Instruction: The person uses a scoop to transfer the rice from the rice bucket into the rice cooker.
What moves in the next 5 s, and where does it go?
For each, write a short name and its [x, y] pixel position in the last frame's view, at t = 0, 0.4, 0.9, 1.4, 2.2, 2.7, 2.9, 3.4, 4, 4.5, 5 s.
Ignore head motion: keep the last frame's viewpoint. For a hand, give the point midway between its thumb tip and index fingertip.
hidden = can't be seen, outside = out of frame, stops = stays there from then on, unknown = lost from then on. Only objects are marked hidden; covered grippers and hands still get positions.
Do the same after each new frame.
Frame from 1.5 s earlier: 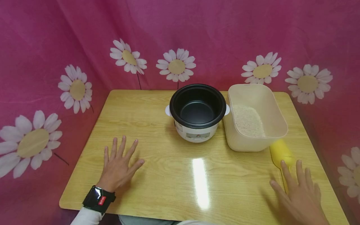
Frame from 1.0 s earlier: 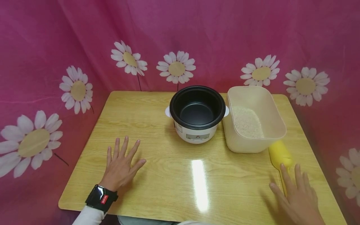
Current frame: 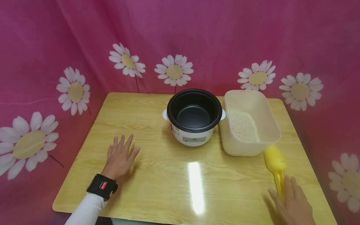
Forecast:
yellow plastic scoop: [276, 164] [276, 164] [276, 164] [276, 164] [276, 164] [276, 164] [276, 164] [273, 163] [278, 162] [290, 162] [298, 155]
left hand: [139, 140] [141, 135] [152, 122] [167, 110] [171, 106] stops
right hand: [278, 178] [276, 180] [273, 180] [273, 178] [272, 175] [273, 175] [276, 173] [273, 170] [278, 170] [284, 174] [296, 171]

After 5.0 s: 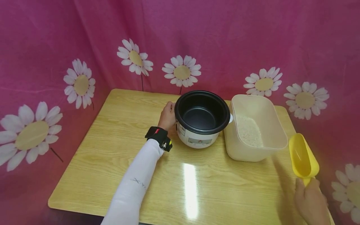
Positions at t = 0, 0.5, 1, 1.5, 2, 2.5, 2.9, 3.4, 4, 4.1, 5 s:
yellow plastic scoop: [305, 162] [312, 150] [297, 139] [281, 129] [271, 128] [267, 127] [260, 126] [256, 124] stops
right hand: [301, 179] [310, 171] [301, 158] [288, 145] [278, 142] [275, 142] [269, 138] [265, 138] [261, 134] [262, 133] [265, 136]

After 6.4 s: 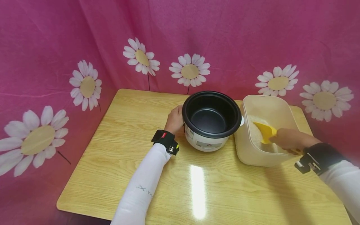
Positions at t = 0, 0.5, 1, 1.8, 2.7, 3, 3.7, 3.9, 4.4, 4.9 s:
yellow plastic scoop: [267, 133] [265, 133] [261, 132] [260, 133] [260, 125] [264, 122] [275, 120] [279, 119] [284, 117] [267, 117]
right hand: [271, 143] [269, 141] [265, 141] [264, 140] [262, 132] [265, 130] [278, 130] [280, 129] [286, 131] [274, 131]

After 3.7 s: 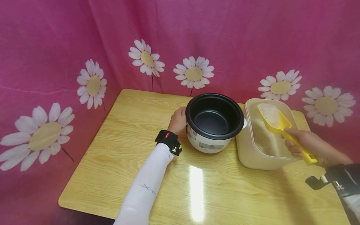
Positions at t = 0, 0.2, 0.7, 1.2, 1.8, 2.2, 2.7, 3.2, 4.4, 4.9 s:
yellow plastic scoop: [278, 123] [282, 122] [287, 121] [271, 120] [245, 116] [235, 114] [229, 114] [229, 114] [238, 104] [244, 103]
right hand: [281, 133] [283, 132] [289, 134] [277, 134] [252, 131] [243, 130] [239, 129] [237, 128] [248, 118] [253, 117]

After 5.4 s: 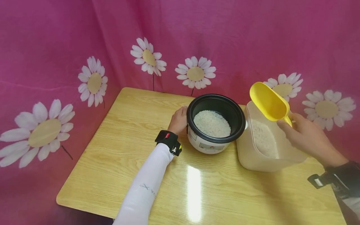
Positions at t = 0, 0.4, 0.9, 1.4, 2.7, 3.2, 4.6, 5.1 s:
yellow plastic scoop: [273, 106] [288, 119] [285, 132] [280, 131] [274, 129] [271, 131] [264, 135] [263, 136]
right hand: [278, 121] [294, 133] [293, 144] [289, 143] [283, 142] [278, 146] [266, 146] [265, 145]

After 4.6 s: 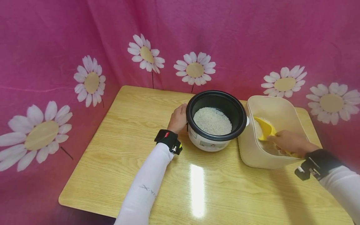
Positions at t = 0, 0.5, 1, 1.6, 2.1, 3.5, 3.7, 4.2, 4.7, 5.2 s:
yellow plastic scoop: [266, 131] [265, 132] [264, 131] [265, 126] [271, 123] [285, 125] [284, 125] [284, 124] [286, 124] [289, 123]
right hand: [268, 143] [268, 142] [265, 139] [267, 135] [274, 133] [289, 138] [288, 139] [288, 139] [289, 139] [291, 138]

